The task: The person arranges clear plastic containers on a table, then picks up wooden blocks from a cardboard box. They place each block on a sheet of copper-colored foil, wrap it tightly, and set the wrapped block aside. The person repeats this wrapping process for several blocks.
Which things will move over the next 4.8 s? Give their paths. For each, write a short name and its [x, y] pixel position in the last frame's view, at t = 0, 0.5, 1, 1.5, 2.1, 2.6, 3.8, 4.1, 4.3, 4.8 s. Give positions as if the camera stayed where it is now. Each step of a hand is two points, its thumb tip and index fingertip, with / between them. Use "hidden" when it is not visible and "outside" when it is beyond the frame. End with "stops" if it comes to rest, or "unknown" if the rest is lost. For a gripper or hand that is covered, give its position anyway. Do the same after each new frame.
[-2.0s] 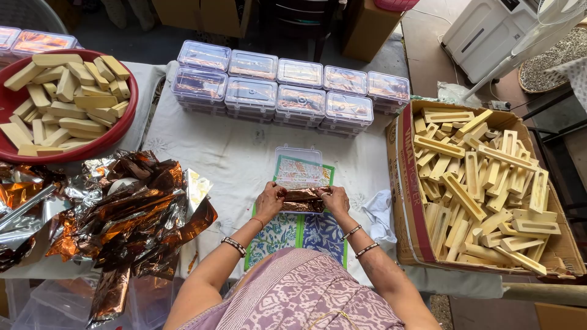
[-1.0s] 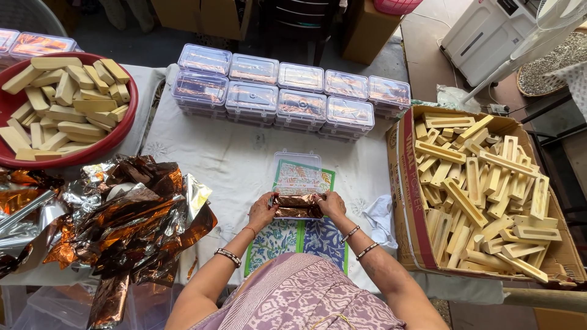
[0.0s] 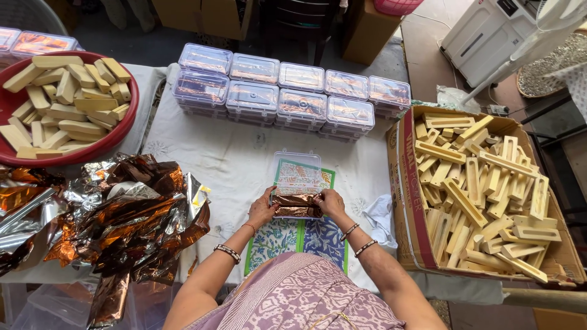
clear plastic container: [297, 204] [299, 202] [307, 184] [317, 179] [317, 170] [314, 184] [276, 167] stops
copper foil-wrapped block: [296, 200] [299, 198] [306, 180] hidden hidden hidden hidden hidden hidden hidden
left hand: [279, 204]/[276, 186] [282, 205]/[274, 184] [284, 171]/[282, 162] [287, 161]/[288, 154] [298, 171]/[287, 151] [297, 188]/[288, 181] [249, 171]/[245, 170] [247, 174]/[238, 167] stops
right hand: [315, 200]/[320, 196] [317, 199]/[323, 194] [338, 174]/[333, 179] [372, 162]/[348, 164] [341, 185]/[349, 164] [336, 194]/[334, 185] [343, 178]/[343, 175] [378, 127]/[375, 130] [367, 116]/[368, 118] [360, 113]/[358, 117]

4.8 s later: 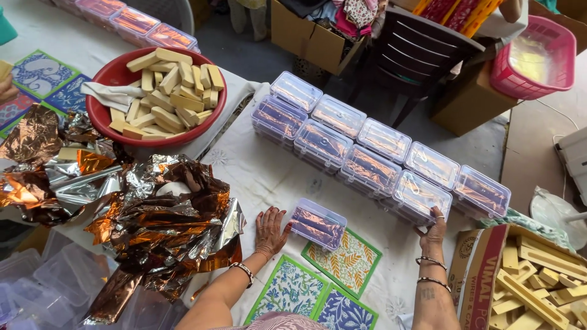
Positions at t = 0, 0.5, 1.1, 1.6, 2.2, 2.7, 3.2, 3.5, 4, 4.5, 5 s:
stack of clear containers: [422, 196] [405, 189] [410, 183] stops
stack of clear containers: [371, 171] [355, 163] [359, 156] stops
stack of clear containers: [323, 144] [308, 136] [310, 130] stops
stack of clear containers: [279, 118] [265, 111] [265, 104] stops
stack of clear containers: [482, 192] [482, 192] [482, 192] [480, 194] [483, 195] [453, 175] [450, 172] [455, 177] [481, 180] [479, 176] [482, 180]
stack of clear containers: [432, 166] [432, 166] [432, 166] [432, 166] [437, 166] [411, 149] [411, 146] [425, 144] [425, 144] [427, 136] [432, 146]
stack of clear containers: [383, 140] [383, 140] [383, 140] [383, 140] [389, 141] [364, 126] [364, 122] [377, 119] [377, 119] [379, 111] [383, 120]
stack of clear containers: [338, 116] [338, 116] [338, 116] [338, 116] [342, 116] [318, 102] [319, 99] [330, 96] [330, 96] [333, 86] [336, 95]
stack of clear containers: [296, 92] [296, 92] [296, 92] [296, 92] [292, 93] [270, 81] [268, 78] [284, 78] [286, 76] [286, 67] [291, 72]
left hand: [290, 223]/[283, 210] [292, 224]/[284, 211] [288, 224]/[281, 212] [290, 227]/[283, 215] [294, 231]/[287, 219] [295, 230]/[288, 219] [300, 221]/[291, 206] [305, 106]/[285, 92] [270, 57]/[253, 60] [281, 66]/[272, 65] [285, 74]/[275, 70]
right hand: [436, 207]/[431, 207] [417, 198]/[415, 199] [462, 199]/[449, 203] [509, 185]/[513, 206] [493, 188]/[491, 203] [463, 169]/[468, 185] [459, 168]/[466, 185] [464, 173]/[470, 190] [491, 176]/[496, 190] [489, 174]/[490, 184] [491, 177]/[497, 191]

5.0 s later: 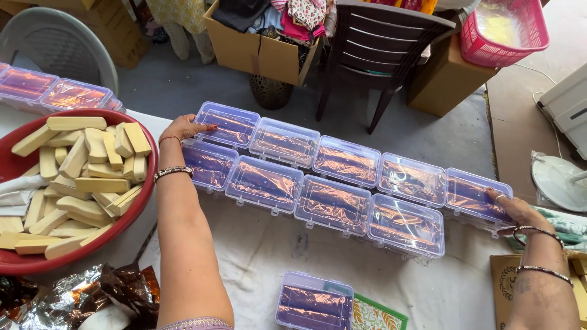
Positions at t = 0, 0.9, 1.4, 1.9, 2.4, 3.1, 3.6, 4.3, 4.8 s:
clear plastic container: [315, 303] [315, 303] [315, 303] [311, 295] [315, 301] [312, 305] [311, 303] [378, 300] [431, 255]
stack of clear containers: [478, 196] [450, 195] stops
stack of clear containers: [412, 180] [394, 184] stops
stack of clear containers: [347, 161] [335, 168] stops
stack of clear containers: [227, 124] [220, 135] stops
left hand: [218, 130]/[207, 125] [307, 270]/[304, 243] outside/[278, 297] [298, 295]/[273, 283] [295, 310]/[278, 291] [282, 323]/[282, 303] [284, 328]/[284, 305] outside/[317, 312] outside
right hand: [488, 192]/[497, 201] outside outside outside outside outside [332, 320]/[337, 309] [405, 318]/[412, 310] [451, 280]/[457, 277]

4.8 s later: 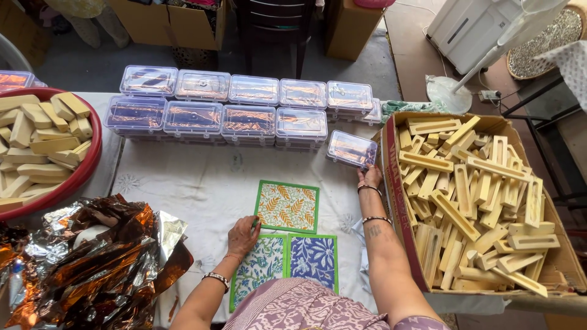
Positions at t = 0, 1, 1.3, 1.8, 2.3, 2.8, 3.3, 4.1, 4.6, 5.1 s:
stack of clear containers: [349, 97] [353, 97] [354, 97] [365, 100] stops
left hand: [259, 223]/[257, 218] [262, 224]/[260, 220] [261, 224]/[260, 220] [260, 224]/[259, 220] [261, 223]/[259, 220] [263, 221]/[262, 218] [253, 180]/[252, 181] [135, 72]/[122, 83] [146, 73]/[134, 87] [150, 78]/[136, 91]
right hand: [368, 163]/[373, 161] [360, 107]/[358, 118] [357, 101]/[354, 107] [372, 103]/[366, 106] [378, 99]/[371, 106] [351, 141]/[356, 142] [293, 199]/[300, 179] [274, 209]/[279, 187] [271, 210]/[275, 188] [269, 208]/[274, 185]

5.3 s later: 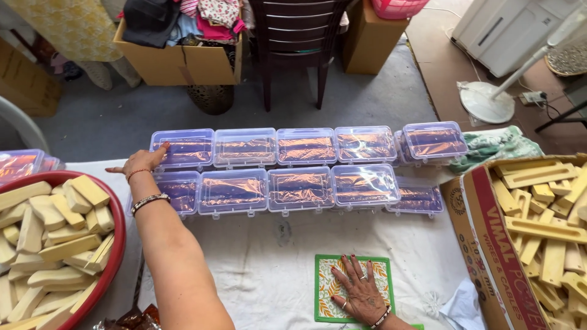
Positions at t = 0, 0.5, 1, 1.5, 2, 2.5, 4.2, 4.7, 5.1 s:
stack of clear containers: [365, 144] [367, 144] [377, 154] [377, 154] [377, 154] [377, 154] [377, 154] [377, 154] [389, 149]
stack of clear containers: [306, 146] [309, 147] [317, 155] [317, 155] [317, 155] [317, 155] [317, 155] [317, 155] [327, 149]
stack of clear containers: [245, 147] [249, 150] [254, 155] [254, 155] [254, 155] [254, 155] [254, 155] [254, 155] [264, 147]
stack of clear containers: [182, 148] [186, 152] [189, 160] [189, 160] [189, 160] [189, 160] [189, 160] [195, 149] [202, 147]
left hand: [169, 143]/[153, 159] [171, 148]/[153, 163] [169, 137]/[139, 136] [331, 247]/[302, 230] outside outside [129, 154]/[121, 161] [171, 130]/[176, 143] [183, 126]/[194, 144]
right hand: [331, 298]/[334, 267] [331, 299]/[333, 269] [333, 301]/[334, 271] [329, 302]/[330, 271] [338, 308]/[338, 280] outside [392, 302]/[384, 269] unknown

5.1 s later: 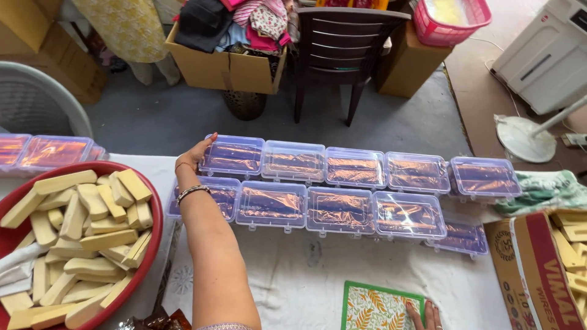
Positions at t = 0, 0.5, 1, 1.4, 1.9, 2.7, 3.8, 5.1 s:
stack of clear containers: [409, 215] [409, 215] [409, 215] [409, 215] [409, 215] [409, 215] [390, 200] [397, 204]
stack of clear containers: [340, 211] [340, 211] [340, 211] [340, 211] [340, 211] [340, 211] [324, 196] [329, 201]
stack of clear containers: [271, 204] [271, 204] [271, 204] [271, 204] [271, 204] [271, 204] [259, 193] [263, 198]
stack of clear containers: [218, 198] [218, 198] [218, 198] [218, 198] [218, 198] [218, 198] [197, 192] [199, 201]
stack of clear containers: [485, 177] [476, 167] stops
left hand: [216, 132]/[224, 151] [211, 138]/[214, 157] [215, 141]/[201, 156] [250, 158]/[221, 144] outside outside [182, 175]/[166, 189] [178, 182]/[180, 195]

